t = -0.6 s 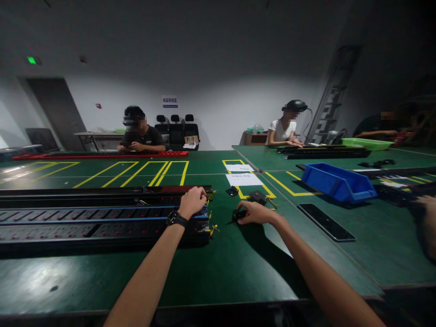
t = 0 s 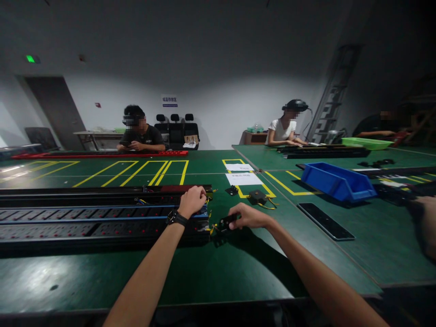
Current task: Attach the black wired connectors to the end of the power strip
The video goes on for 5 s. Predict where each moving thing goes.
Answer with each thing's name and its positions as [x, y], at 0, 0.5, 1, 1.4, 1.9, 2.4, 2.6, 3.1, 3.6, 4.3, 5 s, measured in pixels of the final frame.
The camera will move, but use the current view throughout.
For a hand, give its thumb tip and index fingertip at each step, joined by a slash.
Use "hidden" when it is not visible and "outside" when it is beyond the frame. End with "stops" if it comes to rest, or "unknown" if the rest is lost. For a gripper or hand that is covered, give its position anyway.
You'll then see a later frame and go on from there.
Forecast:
right hand: [230, 229]/[230, 225] [225, 238]/[212, 221] [222, 234]/[211, 225] [219, 229]/[211, 227] [220, 229]/[212, 229] [220, 229]/[211, 225] [220, 229]/[212, 227] [220, 229]/[212, 228] [220, 229]/[212, 228] [220, 228]/[212, 224] [235, 205]/[233, 198]

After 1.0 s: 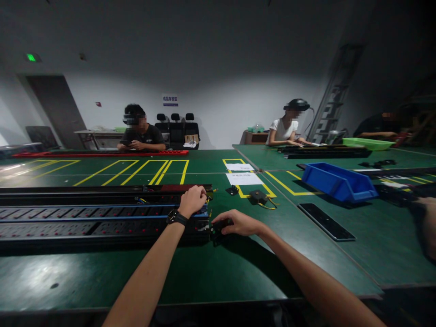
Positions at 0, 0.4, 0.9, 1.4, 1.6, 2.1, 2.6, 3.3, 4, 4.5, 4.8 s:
right hand: [223, 234]/[211, 225] [220, 229]/[211, 227] [220, 229]/[212, 228] [220, 229]/[211, 225] [220, 229]/[212, 227] [220, 228]/[212, 228] [220, 229]/[212, 228] [221, 228]/[212, 223] [235, 205]/[233, 198] [229, 205]/[230, 197] [244, 194]/[244, 190]

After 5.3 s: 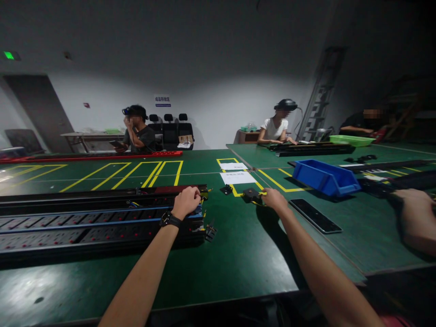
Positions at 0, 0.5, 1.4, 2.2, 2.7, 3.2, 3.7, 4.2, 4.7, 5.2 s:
short yellow wire: [259, 203] [260, 202] [252, 187] [232, 208] [232, 213] [232, 212] [229, 202] [260, 203] [254, 203] [242, 208]
right hand: [265, 196]/[262, 192] [265, 197]/[264, 196] [253, 180]/[254, 179] [227, 202]/[225, 204] [225, 202]/[224, 208] [224, 203]/[223, 209] [230, 203]/[228, 200] [267, 198]/[265, 196] [255, 201]/[256, 202] [248, 208]/[247, 211]

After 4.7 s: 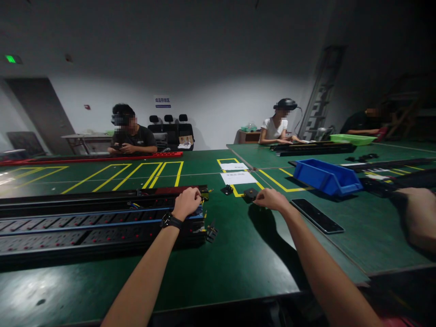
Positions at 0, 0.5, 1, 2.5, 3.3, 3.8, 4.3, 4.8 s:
short yellow wire: [255, 203] [243, 208] [235, 198] [216, 212] [216, 209] [217, 213] [219, 213] [216, 208]
left hand: [198, 196]/[200, 197] [198, 196]/[200, 197] [202, 198]/[205, 199] [217, 215]/[214, 212] [210, 210]/[212, 209] [209, 209]/[210, 207] [210, 211]/[212, 209] [207, 207]/[209, 205]
right hand: [256, 201]/[257, 202] [249, 209]/[248, 211] [237, 201]/[236, 204] [214, 210]/[214, 208] [215, 209]/[213, 208] [214, 211]/[212, 212] [214, 210]/[213, 213] [216, 203]/[214, 210]

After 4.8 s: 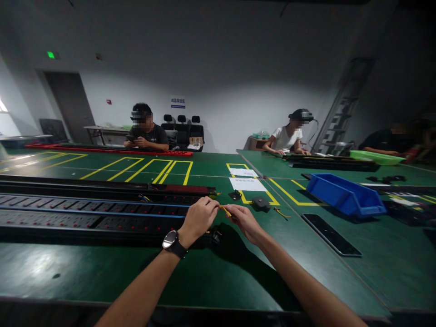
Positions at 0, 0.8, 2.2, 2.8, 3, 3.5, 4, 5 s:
short yellow wire: [225, 211] [214, 204] [215, 214] [216, 214] [215, 214] hidden hidden hidden
left hand: [216, 208]/[218, 207] [208, 209]/[208, 212] [209, 212]/[212, 213] [210, 212]/[216, 214] stops
right hand: [226, 206]/[223, 212] [229, 206]/[226, 210] [227, 208]/[224, 214] [227, 209]/[224, 215] [233, 206]/[230, 212] [265, 202]/[267, 197] [255, 204]/[262, 197] [261, 199]/[263, 201]

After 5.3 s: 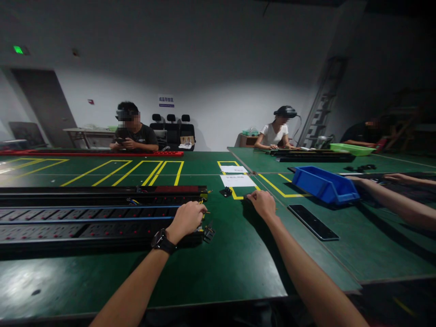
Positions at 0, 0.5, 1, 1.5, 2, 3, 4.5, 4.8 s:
flat black plastic module: [248, 197] [248, 197] [248, 198] [248, 198] [246, 199] [242, 200] [221, 207] [220, 213]
right hand: [249, 195]/[252, 198] [251, 196]/[250, 196] [264, 198]/[263, 197] [253, 195]/[257, 196] [246, 198]/[249, 199] [241, 203]/[243, 198] [225, 209]/[227, 207] [227, 216]/[225, 214]

